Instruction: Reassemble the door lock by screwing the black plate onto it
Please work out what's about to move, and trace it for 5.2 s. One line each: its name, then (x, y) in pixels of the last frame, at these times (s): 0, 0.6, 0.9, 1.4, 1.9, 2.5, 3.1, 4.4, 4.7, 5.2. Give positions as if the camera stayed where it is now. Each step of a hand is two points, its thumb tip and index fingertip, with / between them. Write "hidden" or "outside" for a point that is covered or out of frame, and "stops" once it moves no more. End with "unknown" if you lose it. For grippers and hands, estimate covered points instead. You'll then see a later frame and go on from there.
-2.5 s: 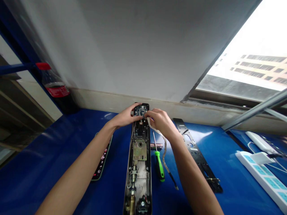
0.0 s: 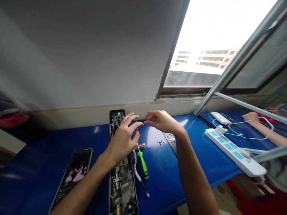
black metal plate: (172, 142) (172, 139) (173, 138) (178, 139) (160, 155) (151, 157) (136, 163) (124, 166) (121, 169) (119, 165)
white wrapped cable: (135, 164) (135, 164) (135, 164) (152, 180) (138, 158) (115, 136) (148, 153) (131, 167) stops
left hand: (137, 129)/(144, 125) (160, 155)/(164, 153) (164, 155)/(165, 153) (144, 158)/(143, 160) (128, 148)/(129, 147) (111, 131)/(112, 133) (122, 149)/(128, 147) (112, 138)/(114, 142) (111, 139)/(114, 143) (113, 137)/(115, 141)

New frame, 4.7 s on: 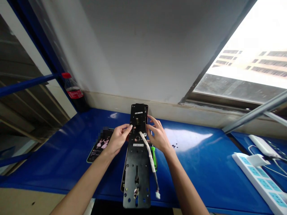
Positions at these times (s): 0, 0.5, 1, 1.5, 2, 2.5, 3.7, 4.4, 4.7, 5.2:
door lock body: (124, 170) (124, 170) (136, 149) (137, 147) (136, 148) (138, 148) (142, 151) stops
green and black screwdriver: (154, 155) (154, 155) (154, 155) (154, 155) (154, 155) (154, 155) (154, 155) (156, 156) (159, 152) (187, 147)
left hand: (135, 126)/(135, 130) (136, 125)/(135, 129) (138, 125)/(136, 130) (139, 123)/(135, 128) (137, 127)/(134, 122) (138, 130)/(135, 123) (139, 123)/(138, 122) (138, 138)/(136, 126) (133, 139)/(128, 127) (141, 141)/(140, 127)
right hand: (148, 129)/(142, 128) (146, 128)/(145, 126) (145, 131)/(147, 123) (145, 130)/(146, 123) (145, 129)/(149, 121) (145, 127)/(148, 121) (150, 124)/(146, 124) (154, 157)/(156, 164) (157, 156)/(157, 160) (189, 147)/(193, 145)

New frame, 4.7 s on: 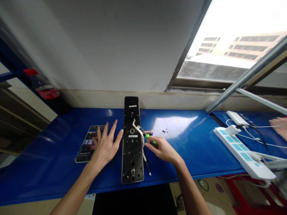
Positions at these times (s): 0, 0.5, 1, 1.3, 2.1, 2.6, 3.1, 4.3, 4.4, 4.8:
black metal plate: (133, 140) (133, 140) (137, 136) stops
door lock body: (133, 140) (133, 140) (137, 136) stops
green and black screwdriver: (149, 139) (175, 130) (190, 124) (198, 128) (194, 129) (193, 130) (194, 129) (166, 111) (162, 107) (153, 97)
small black screw: hidden hidden hidden hidden hidden (171, 130) (172, 127) (143, 124) (142, 118) (141, 111)
left hand: (122, 132)/(116, 121) (130, 132)/(128, 119) (138, 129)/(137, 116) (160, 128)/(161, 121) (163, 135)/(163, 133) (165, 135)/(164, 133) (166, 135)/(164, 133) (141, 130)/(139, 125) (135, 129)/(130, 118) (124, 125)/(121, 115)
right hand: (147, 143)/(147, 147) (174, 129)/(178, 127) (195, 119)/(201, 121) (203, 123)/(209, 126) (198, 124)/(203, 126) (196, 124)/(201, 126) (197, 124)/(203, 127) (166, 103)/(177, 99) (162, 98)/(171, 94) (150, 93)/(155, 90)

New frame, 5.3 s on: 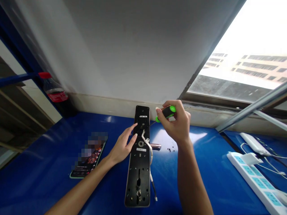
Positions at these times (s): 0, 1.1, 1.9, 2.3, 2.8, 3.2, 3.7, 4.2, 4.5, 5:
green and black screwdriver: (162, 116) (162, 114) (161, 112) (160, 113) (161, 112) (160, 113) (161, 113) (159, 113) (157, 112) (160, 111)
right hand: (157, 111)/(163, 108) (163, 107)/(163, 98) (162, 109)/(163, 99) (162, 110)/(162, 99) (164, 108)/(163, 98) (160, 110)/(162, 101) (161, 109)/(162, 98) (160, 108)/(160, 98) (160, 109)/(157, 96) (158, 107)/(159, 99)

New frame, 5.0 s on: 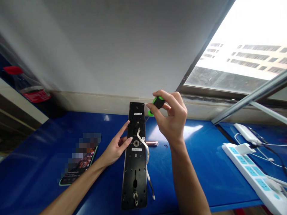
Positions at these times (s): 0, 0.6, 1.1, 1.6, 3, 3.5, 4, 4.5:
green and black screwdriver: (153, 109) (177, 115) (180, 126) (181, 126) (150, 117) (150, 120) (144, 116) (145, 108)
small black screw: hidden hidden hidden (174, 146) (128, 137) (130, 137) (127, 135) (123, 126)
left hand: (131, 138)/(128, 121) (141, 139)/(147, 130) (164, 149)/(163, 145) (164, 148)/(161, 145) (131, 139)/(132, 135) (129, 139)/(132, 138) (128, 137)/(129, 134) (131, 137)/(128, 124)
right hand: (151, 104)/(152, 95) (175, 115)/(176, 104) (178, 124)/(181, 116) (178, 123)/(181, 116) (150, 113)/(160, 101) (150, 117)/(159, 103) (146, 119)/(152, 93) (145, 112)/(156, 90)

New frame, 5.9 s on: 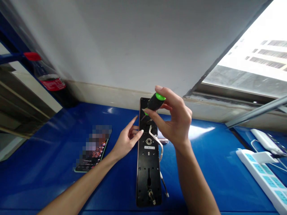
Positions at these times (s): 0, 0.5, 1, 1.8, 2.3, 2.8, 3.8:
right hand: (149, 111)/(156, 89) (155, 106)/(156, 86) (152, 106)/(156, 92) (156, 106)/(158, 83) (158, 105)/(159, 84) (158, 106)/(160, 83) (158, 103)/(160, 85)

